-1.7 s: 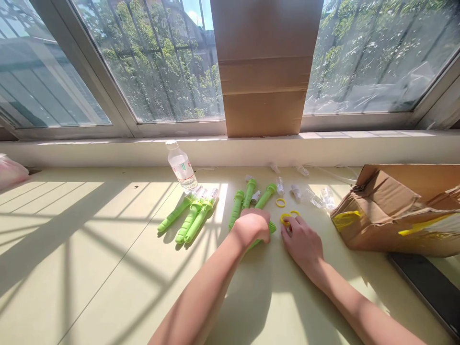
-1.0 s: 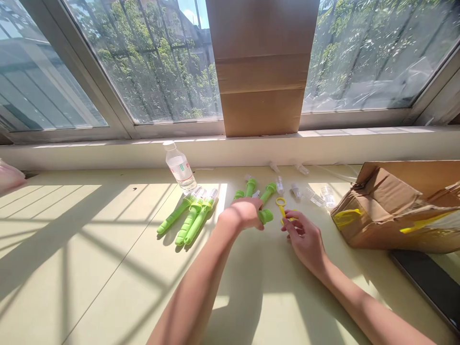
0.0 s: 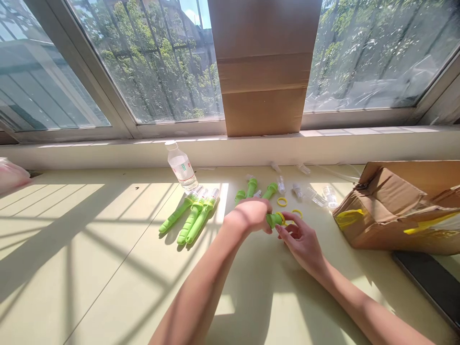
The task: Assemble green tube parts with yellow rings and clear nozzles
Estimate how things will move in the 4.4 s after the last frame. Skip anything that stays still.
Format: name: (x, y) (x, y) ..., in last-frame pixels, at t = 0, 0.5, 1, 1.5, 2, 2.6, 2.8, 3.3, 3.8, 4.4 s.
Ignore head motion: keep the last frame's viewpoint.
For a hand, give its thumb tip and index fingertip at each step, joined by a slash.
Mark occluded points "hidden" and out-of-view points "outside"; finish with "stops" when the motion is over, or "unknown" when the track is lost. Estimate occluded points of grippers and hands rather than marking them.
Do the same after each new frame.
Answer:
green ribbed plastic tube: (271, 220) (271, 220) (272, 219) (272, 217) (274, 212) (274, 213) (273, 213) (274, 215) (273, 213) (273, 209)
yellow plastic ring: (282, 218) (281, 218) (282, 218) (282, 218) (285, 212) (286, 213) (285, 212) stops
left hand: (271, 235)/(270, 218) (272, 233)/(271, 218) (273, 232)/(271, 221) (273, 229)/(273, 213) (279, 221)/(277, 212) (281, 224)/(278, 208) (279, 223)/(277, 207) (280, 226)/(285, 208) (277, 223)/(284, 207) (291, 219)/(287, 208)
right hand: (276, 226)/(277, 219) (278, 225)/(279, 217) (278, 226)/(279, 216) (280, 225)/(284, 222) (281, 223)/(285, 212) (279, 224)/(278, 214) (279, 225)/(278, 214) (280, 226)/(283, 218) stops

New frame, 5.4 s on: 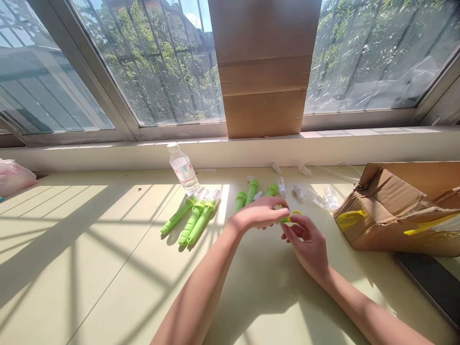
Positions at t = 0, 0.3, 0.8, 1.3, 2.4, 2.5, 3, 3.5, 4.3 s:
green ribbed plastic tube: (279, 219) (279, 220) (279, 221) (275, 221) (267, 224) (267, 224) (267, 224) (271, 220) (277, 216)
right hand: (283, 226)/(288, 221) (282, 227)/(291, 223) (281, 227)/(290, 225) (281, 230)/(285, 226) (279, 233)/(288, 229) (277, 234)/(287, 230) (282, 230)/(287, 230) (276, 231)/(282, 227) (281, 224)/(286, 218)

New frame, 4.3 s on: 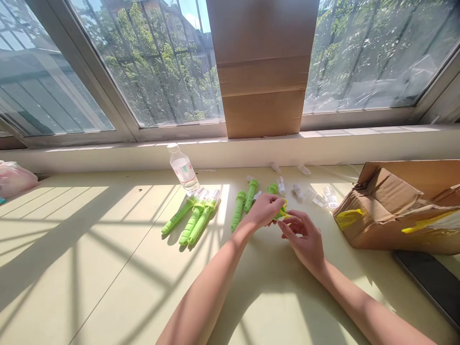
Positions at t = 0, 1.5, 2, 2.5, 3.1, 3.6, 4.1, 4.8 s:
green ribbed plastic tube: (277, 215) (270, 228) (269, 226) (268, 228) (269, 226) (269, 225) stops
yellow plastic ring: (284, 212) (284, 225) (283, 223) (282, 223) (283, 222) (283, 220) stops
left hand: (285, 205)/(275, 212) (268, 235)/(268, 223) (268, 233)/(267, 219) (266, 236)/(267, 224) (265, 233)/(271, 222) (266, 232)/(267, 221) (264, 233)/(266, 228) (266, 228)/(260, 224)
right hand: (281, 223)/(286, 217) (283, 221)/(277, 223) (283, 222)/(280, 224) (285, 224)/(278, 222) (286, 224)/(277, 213) (286, 224)/(278, 217) (286, 227)/(279, 219) (286, 223)/(279, 214)

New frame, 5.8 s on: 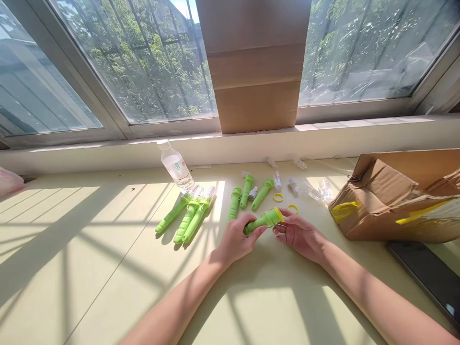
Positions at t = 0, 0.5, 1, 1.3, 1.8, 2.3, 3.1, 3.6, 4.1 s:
left hand: (262, 227)/(257, 228) (261, 225)/(257, 221) (262, 228)/(259, 223) (264, 230)/(259, 220) (260, 224)/(259, 219) (261, 228)/(261, 225) (262, 223)/(259, 217) (261, 226)/(260, 220) (260, 227)/(259, 222)

